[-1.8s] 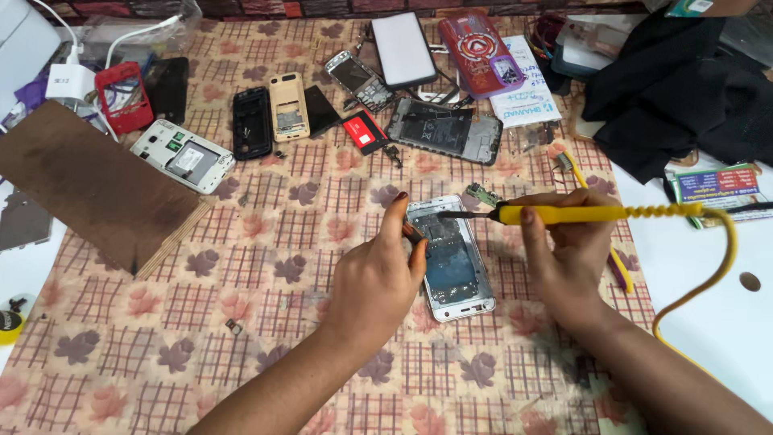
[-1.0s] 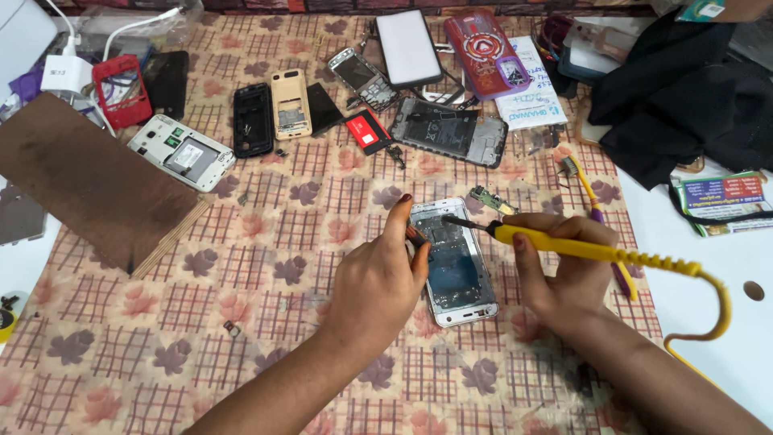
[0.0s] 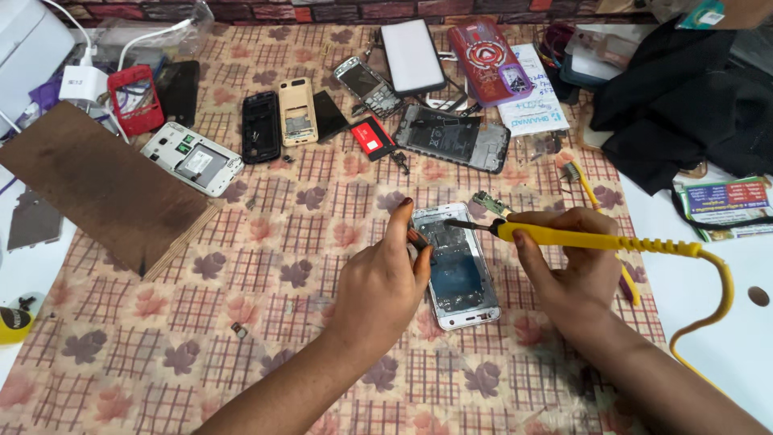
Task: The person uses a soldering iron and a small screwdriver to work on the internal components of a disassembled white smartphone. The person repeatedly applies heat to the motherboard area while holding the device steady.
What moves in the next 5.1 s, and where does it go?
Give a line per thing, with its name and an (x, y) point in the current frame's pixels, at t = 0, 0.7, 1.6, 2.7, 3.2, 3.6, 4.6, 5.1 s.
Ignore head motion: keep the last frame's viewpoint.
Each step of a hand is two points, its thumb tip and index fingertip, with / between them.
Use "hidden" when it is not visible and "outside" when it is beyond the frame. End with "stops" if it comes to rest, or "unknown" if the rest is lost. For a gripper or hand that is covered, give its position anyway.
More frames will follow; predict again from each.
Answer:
yellow soldering iron: (570, 238) (574, 244) (583, 245) (571, 252) (564, 259) (563, 263) (562, 272) (545, 292)
right hand: (519, 239)/(560, 217) (529, 237)/(548, 228) (545, 238)/(559, 228) (508, 253)/(515, 231) (503, 252)/(508, 230) (502, 256)/(508, 236) (505, 259)/(515, 245) (497, 270)/(498, 261)

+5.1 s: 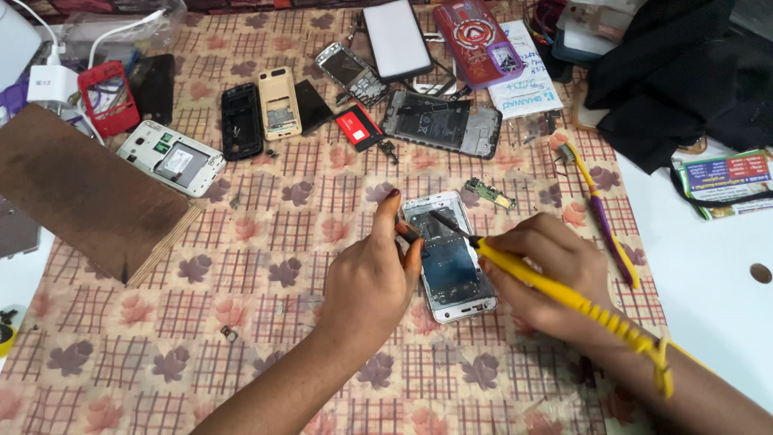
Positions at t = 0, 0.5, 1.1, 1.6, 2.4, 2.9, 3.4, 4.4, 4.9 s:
yellow soldering iron: (537, 282) (541, 274) (570, 245) (552, 266) (570, 242) (553, 258) (551, 251) (549, 267) (547, 273)
small orange and black screwdriver: (406, 231) (406, 231) (407, 232) (405, 231) (406, 232) (404, 231) (402, 230) (399, 226) (388, 222)
left hand: (418, 247)/(392, 198) (417, 245)/(391, 197) (417, 246)/(391, 199) (416, 246)/(389, 196) (417, 246)/(391, 196) (416, 247)/(389, 196) (415, 245)/(386, 195) (411, 248)/(374, 191) (401, 242)/(362, 184)
right hand: (487, 261)/(488, 252) (493, 256)/(496, 251) (506, 235)/(520, 229) (495, 256)/(507, 238) (509, 238)/(520, 227) (493, 249)/(502, 240) (494, 246)/(501, 235) (493, 258)/(504, 240) (488, 261)/(497, 247)

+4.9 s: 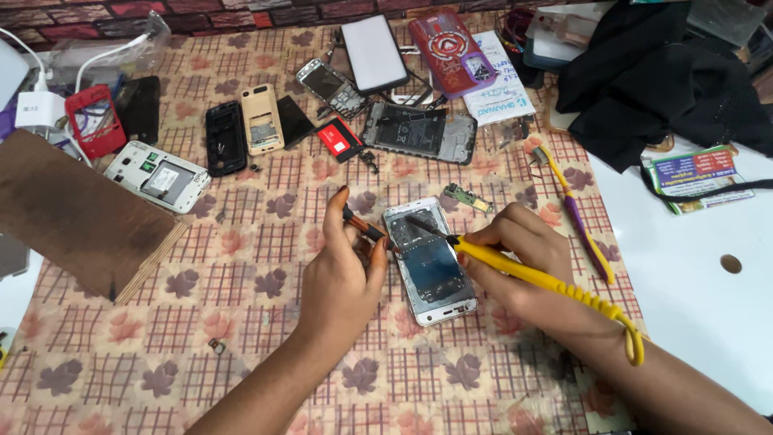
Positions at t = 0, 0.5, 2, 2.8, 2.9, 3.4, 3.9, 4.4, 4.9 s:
yellow soldering iron: (515, 269) (522, 266) (514, 259) (522, 241) (517, 247) (501, 285) (521, 245) (512, 249) (517, 243)
small orange and black screwdriver: (366, 228) (365, 227) (471, 336) stops
left hand: (380, 247)/(338, 193) (378, 247)/(338, 192) (465, 347)/(505, 345) stops
right hand: (460, 261)/(467, 247) (467, 262)/(476, 253) (466, 259)/(469, 241) (469, 242)/(484, 234) (465, 247)/(475, 237) (466, 278)/(462, 264) (471, 245)/(483, 236) (462, 251)/(470, 236) (471, 243)/(479, 235)

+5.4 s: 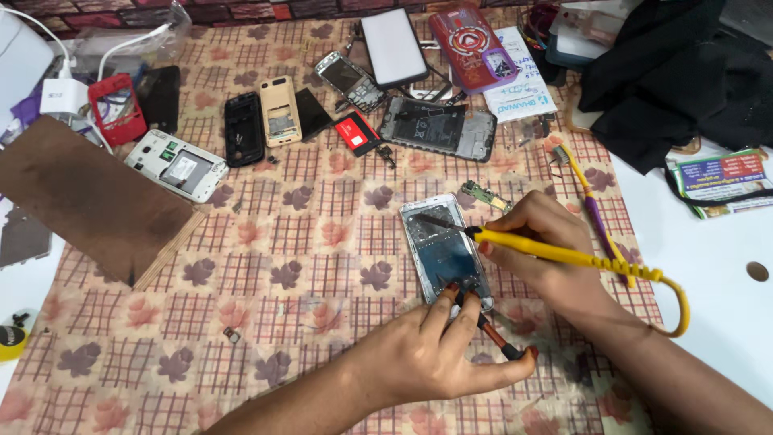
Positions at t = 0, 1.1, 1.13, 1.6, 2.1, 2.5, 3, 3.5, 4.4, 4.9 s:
yellow soldering iron: (537, 249) (538, 250) (539, 250) (534, 252) (516, 288) (517, 286) (516, 283) (538, 241) (536, 253) (535, 250)
right hand: (485, 250)/(497, 235) (485, 247)/(498, 235) (486, 248)/(498, 235) (483, 251)/(492, 236) (478, 280)/(474, 266) (478, 274)/(477, 262) (471, 276)/(475, 263) (489, 245)/(497, 233) (486, 256)/(492, 242) (484, 253)/(496, 243)

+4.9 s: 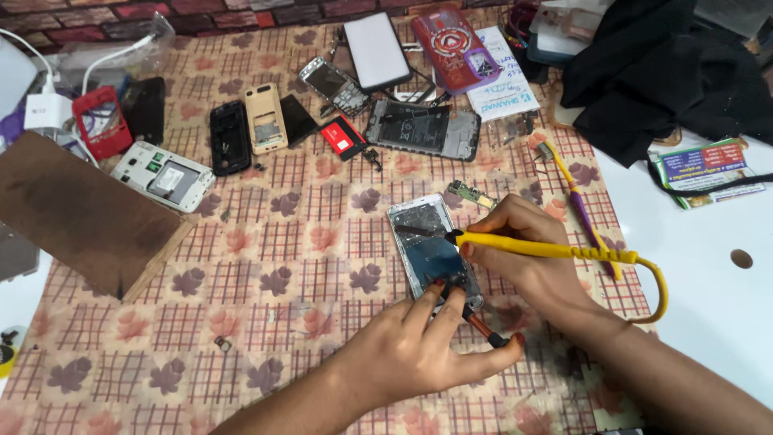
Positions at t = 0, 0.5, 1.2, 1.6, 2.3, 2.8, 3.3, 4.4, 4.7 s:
yellow soldering iron: (517, 245) (527, 241) (521, 246) (537, 216) (531, 229) (528, 245) (537, 223) (533, 230) (534, 214)
right hand: (468, 251)/(479, 241) (480, 248)/(487, 238) (478, 256)/(482, 243) (497, 224)/(497, 210) (490, 243)/(492, 233) (478, 257)/(482, 240) (497, 235)/(497, 226) (489, 246)/(488, 233) (492, 226)/(488, 204)

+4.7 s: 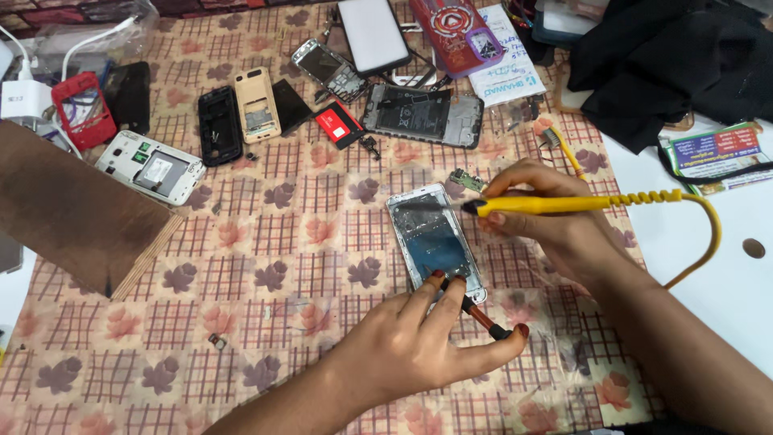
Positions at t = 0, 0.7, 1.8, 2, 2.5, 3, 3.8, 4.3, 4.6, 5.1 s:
yellow soldering iron: (539, 205) (553, 198) (540, 207) (537, 205) (547, 194) (545, 208) (541, 214) (537, 222) (536, 225) (539, 213)
right hand: (495, 218)/(490, 195) (503, 210)/(515, 203) (488, 230)/(492, 210) (483, 228)/(486, 207) (500, 207)/(503, 196) (491, 229)/(499, 213) (487, 230)/(491, 216) (484, 236)/(485, 219) (487, 239)/(489, 224) (490, 227)/(493, 218)

